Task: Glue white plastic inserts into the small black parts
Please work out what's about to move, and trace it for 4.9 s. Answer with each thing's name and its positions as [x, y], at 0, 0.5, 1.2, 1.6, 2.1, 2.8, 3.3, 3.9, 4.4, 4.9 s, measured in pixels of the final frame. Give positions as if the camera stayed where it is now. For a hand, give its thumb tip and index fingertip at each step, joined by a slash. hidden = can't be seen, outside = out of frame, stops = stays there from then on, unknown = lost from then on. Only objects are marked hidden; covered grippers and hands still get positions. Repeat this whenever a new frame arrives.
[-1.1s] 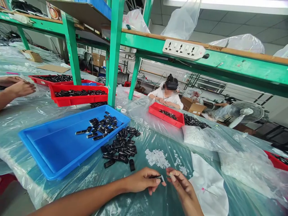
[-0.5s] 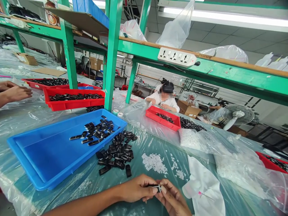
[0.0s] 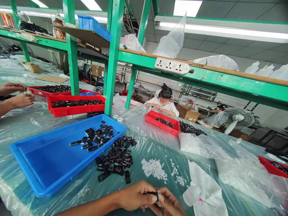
small black plastic part: [154, 195] [156, 186] [139, 168] [110, 129] hidden hidden hidden hidden hidden hidden
white plastic insert: [158, 196] [160, 186] hidden hidden hidden hidden hidden hidden hidden hidden
small black plastic part: hidden hidden hidden hidden hidden hidden [136, 151] [145, 154] [149, 159] [153, 180]
glue bottle with pink needle tip: [191, 196] [191, 196] [191, 196] [191, 196] [191, 196] [191, 196] [191, 196] [191, 196] [191, 196] [185, 194]
left hand: [158, 197]/[162, 210] [161, 191]/[161, 197] [147, 171]/[145, 170] [116, 129]/[118, 128] [126, 144]/[127, 138] [134, 155]/[137, 147] [133, 156]/[140, 154] [147, 150]/[149, 152] [152, 156]/[154, 157] [160, 191]/[157, 185]
right hand: [161, 195]/[159, 194] [165, 188]/[160, 185] [161, 195]/[156, 194] [161, 194]/[155, 193] [159, 193]/[153, 191] [161, 193]/[152, 192] [172, 188]/[164, 179] [187, 203]/[180, 197] [192, 184]/[204, 170] unknown

